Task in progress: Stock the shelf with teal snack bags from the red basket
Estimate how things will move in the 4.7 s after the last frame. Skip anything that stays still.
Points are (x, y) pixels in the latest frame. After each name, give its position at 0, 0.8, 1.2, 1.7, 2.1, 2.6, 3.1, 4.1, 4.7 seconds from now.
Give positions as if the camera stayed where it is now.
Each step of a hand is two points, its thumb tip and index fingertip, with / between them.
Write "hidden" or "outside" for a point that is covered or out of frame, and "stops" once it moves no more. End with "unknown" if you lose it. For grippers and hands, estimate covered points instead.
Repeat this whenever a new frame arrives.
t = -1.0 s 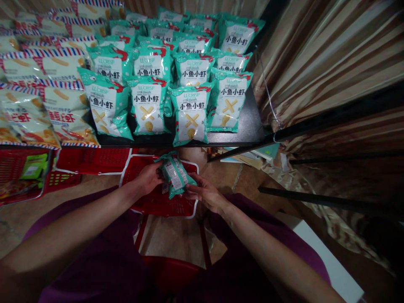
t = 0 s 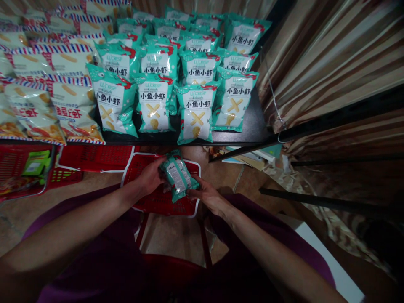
left hand: (167, 157)/(174, 159) (169, 159)/(174, 160) (171, 158)/(173, 161) (180, 163)/(183, 167) (179, 169)/(181, 166) (170, 166)/(175, 164) (171, 167)/(174, 166) (174, 168)/(172, 169) (173, 166)/(172, 165)
right hand: (185, 192)/(185, 179) (188, 193)/(185, 180) (190, 187)/(188, 168) (183, 195)/(186, 169) (185, 190)/(186, 170) (189, 187)/(186, 172) (186, 190)/(185, 173) (191, 194)/(185, 177) (188, 190)/(184, 176)

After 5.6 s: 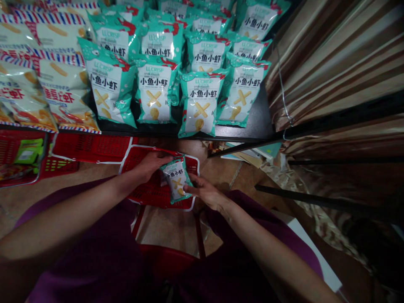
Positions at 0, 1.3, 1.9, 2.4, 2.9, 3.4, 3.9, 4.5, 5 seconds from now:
teal snack bag: (177, 179) (188, 168) (184, 168) (183, 168) (186, 171) (187, 175) (190, 174) (189, 180) (200, 183)
left hand: (175, 159)/(175, 159) (183, 177)/(186, 171) (182, 175)/(180, 174) (182, 175)/(179, 175) (184, 179)/(181, 175) (186, 181)/(183, 180) (186, 182)/(186, 178) (188, 184)/(189, 177) (200, 194)/(197, 179)
right hand: (183, 187)/(179, 177) (191, 175)/(191, 171) (185, 183)/(185, 170) (184, 187)/(185, 171) (192, 171)/(191, 166) (194, 168)/(193, 168) (197, 167)/(195, 165) (196, 174)/(192, 167) (210, 181)/(204, 170)

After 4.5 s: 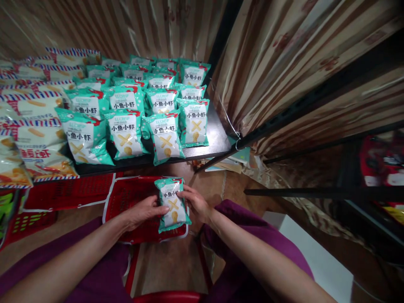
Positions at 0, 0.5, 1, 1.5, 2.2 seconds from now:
teal snack bag: (172, 204) (181, 204) (216, 176) (223, 141) (212, 129)
left hand: (170, 208)/(172, 200) (182, 215)/(179, 200) (211, 188)/(205, 173) (212, 171)/(210, 145) (202, 170)/(212, 147)
right hand: (177, 195)/(174, 189) (188, 200)/(182, 190) (218, 193)/(217, 171) (220, 154)/(225, 135) (215, 139)/(218, 126)

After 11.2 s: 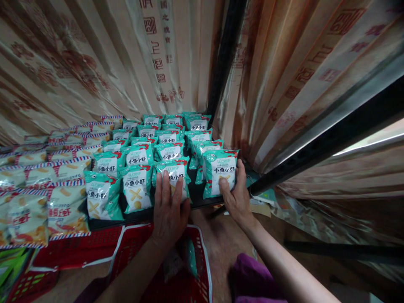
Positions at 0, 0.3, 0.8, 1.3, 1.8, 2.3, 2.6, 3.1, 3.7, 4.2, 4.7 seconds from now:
left hand: (186, 199)/(184, 179) (184, 198)/(185, 178) (187, 198)/(171, 177) (191, 196)/(174, 176) (191, 199)/(174, 178) (192, 200)/(177, 178) (191, 200)/(178, 178) (192, 201)/(180, 180) (193, 202)/(182, 181) (191, 202)/(182, 181) (184, 198)/(181, 178)
right hand: (221, 179)/(240, 160) (224, 180)/(230, 161) (219, 180)/(234, 160) (218, 179)/(235, 161) unknown

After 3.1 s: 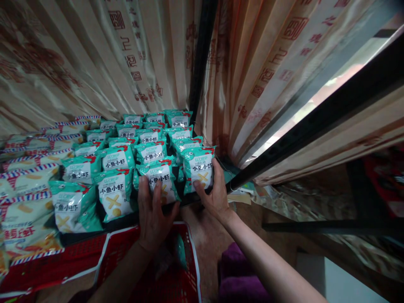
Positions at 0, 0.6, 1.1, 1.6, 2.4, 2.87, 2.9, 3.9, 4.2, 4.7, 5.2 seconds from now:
teal snack bag: (199, 170) (199, 171) (199, 171) (199, 172) (198, 172) (199, 172) (199, 172) (192, 175) stops
left hand: (175, 201)/(160, 182) (176, 202)/(162, 182) (174, 201)/(162, 183) (166, 198)/(161, 179) (168, 201)/(164, 182) (171, 201)/(159, 182) (171, 201)/(159, 182) (170, 198)/(155, 178) (168, 197)/(155, 177) (168, 195)/(159, 174) (168, 193)/(151, 174)
right hand: (196, 182)/(213, 159) (196, 184)/(216, 160) (197, 189)/(214, 165) (196, 187)/(212, 165) (199, 186)/(213, 164) (199, 186)/(214, 163) (199, 186)/(214, 163) (151, 137)/(143, 131) (146, 129)/(142, 128) (149, 127)/(147, 129) (148, 127)/(148, 128)

